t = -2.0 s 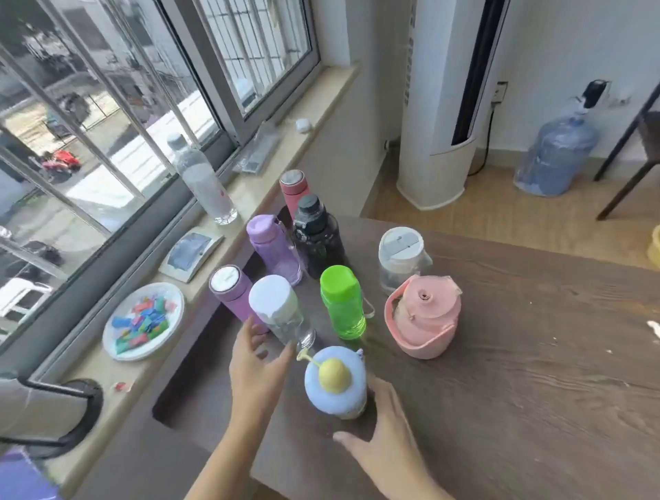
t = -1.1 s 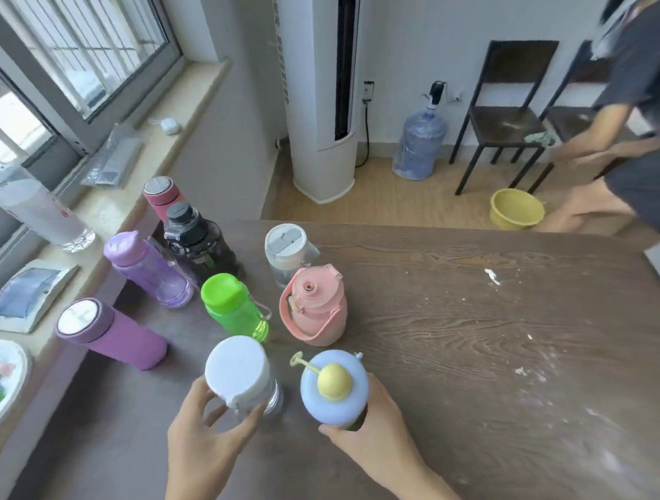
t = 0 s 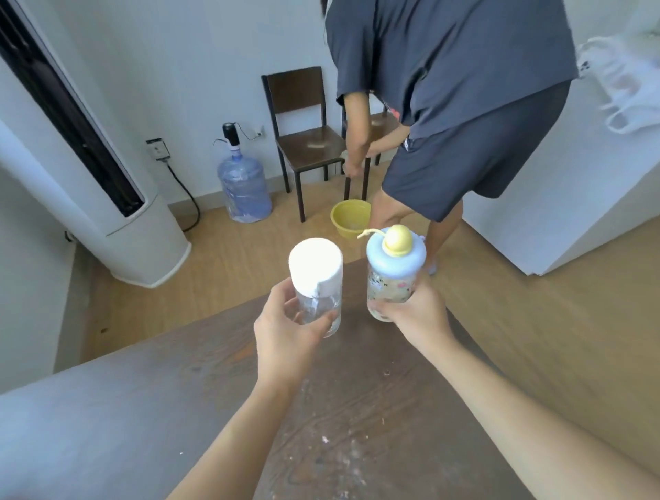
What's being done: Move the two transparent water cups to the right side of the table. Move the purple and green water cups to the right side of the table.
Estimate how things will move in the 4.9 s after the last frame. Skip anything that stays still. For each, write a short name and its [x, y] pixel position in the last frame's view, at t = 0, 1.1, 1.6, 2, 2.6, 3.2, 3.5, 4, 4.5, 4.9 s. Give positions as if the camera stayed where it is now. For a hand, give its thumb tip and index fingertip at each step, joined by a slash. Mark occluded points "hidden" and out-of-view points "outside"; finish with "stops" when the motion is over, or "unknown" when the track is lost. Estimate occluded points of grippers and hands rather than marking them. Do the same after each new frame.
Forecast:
clear bottle with white lid: [317, 287] [337, 270] stops
patterned clear bottle with blue and yellow lid: [393, 273] [395, 256] stops
purple thermos with steel top: outside outside outside outside outside outside outside [357, 363] [366, 344] [372, 350]
green plastic bottle: outside outside outside outside outside outside outside [426, 338] [441, 315] [437, 321]
left hand: [337, 311]/[305, 278] [272, 412]/[263, 392] outside outside outside outside outside [376, 414]/[345, 378] [386, 390]/[357, 359] [366, 416]/[344, 378]
right hand: [371, 305]/[393, 282] [352, 390]/[352, 370] outside outside outside outside outside [404, 398]/[418, 361] [419, 359]/[433, 337] [425, 416]/[447, 385]

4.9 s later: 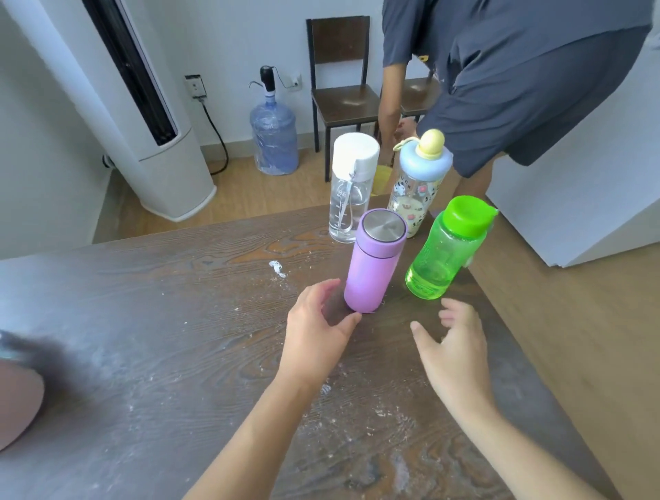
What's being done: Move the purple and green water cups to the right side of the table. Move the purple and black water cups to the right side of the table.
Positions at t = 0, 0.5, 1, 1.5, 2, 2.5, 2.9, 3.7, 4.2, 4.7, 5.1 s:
translucent purple bottle: outside outside outside outside outside outside outside [374, 341] [398, 352] [401, 358] [401, 358]
large black bottle: outside outside outside outside outside outside outside [468, 344] [496, 325] [486, 345] [486, 345]
left hand: [356, 317]/[341, 282] [100, 471]/[101, 449] outside outside outside outside outside [401, 397]/[375, 367] [421, 403]/[393, 364] [347, 417]/[336, 369] [78, 486]/[79, 480]
right hand: [413, 329]/[440, 306] [134, 462]/[136, 444] outside outside outside outside outside [434, 414]/[491, 364] [460, 381]/[517, 349] [435, 457]/[454, 448] outside

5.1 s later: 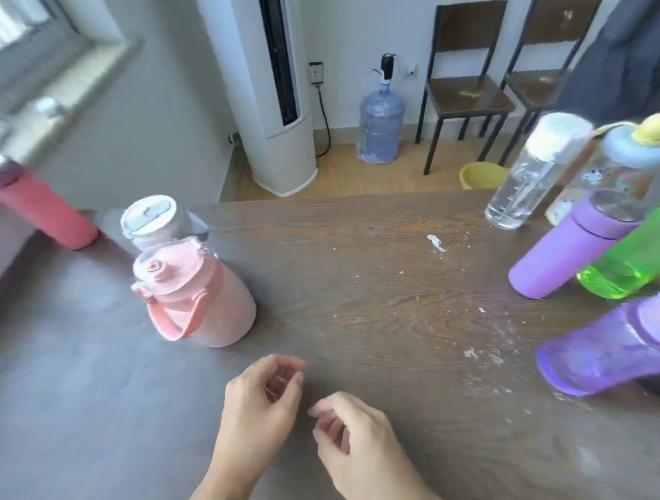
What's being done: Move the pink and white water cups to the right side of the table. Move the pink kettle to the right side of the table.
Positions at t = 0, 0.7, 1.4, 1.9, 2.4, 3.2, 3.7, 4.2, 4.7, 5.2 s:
pink thermos with steel top: [43, 206] [43, 206] [35, 198] [36, 199] [9, 232] [147, 460] [550, 462] outside outside outside
wide clear cup with white and grey lid: [160, 225] [160, 225] [156, 221] [117, 233] [50, 273] [256, 453] outside outside outside outside
left hand: [298, 382]/[308, 377] [62, 274]/[21, 260] [75, 226]/[48, 222] [81, 233]/[44, 218] [53, 258]/[34, 250] outside/[199, 456] outside/[551, 483] outside outside [458, 478]/[461, 445]
right hand: [319, 435]/[310, 418] [131, 303]/[194, 277] [165, 247]/[203, 243] [130, 268]/[172, 255] [75, 319]/[116, 291] outside/[282, 431] outside/[648, 488] outside outside outside

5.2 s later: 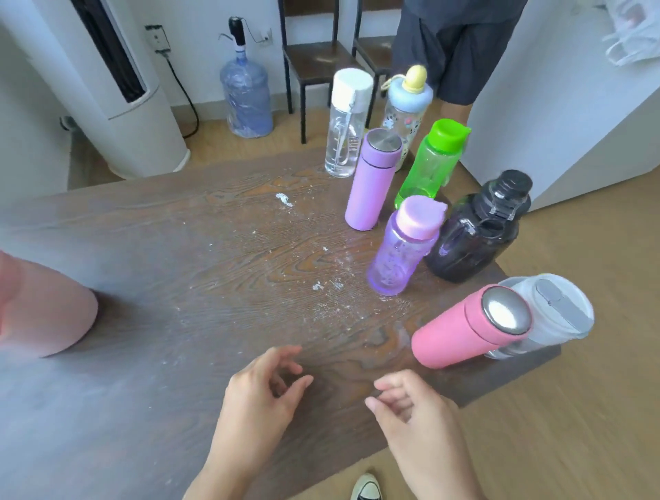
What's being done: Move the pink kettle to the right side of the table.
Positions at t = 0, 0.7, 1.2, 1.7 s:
pink kettle with handle: [41, 306] [9, 302] [53, 266] [240, 147]
left hand: [310, 383]/[305, 357] [26, 364]/outside [87, 313]/[58, 290] [243, 185]/[228, 160]
right hand: [369, 410]/[374, 397] [44, 351]/[62, 295] [91, 301]/[108, 248] [253, 191]/[260, 157]

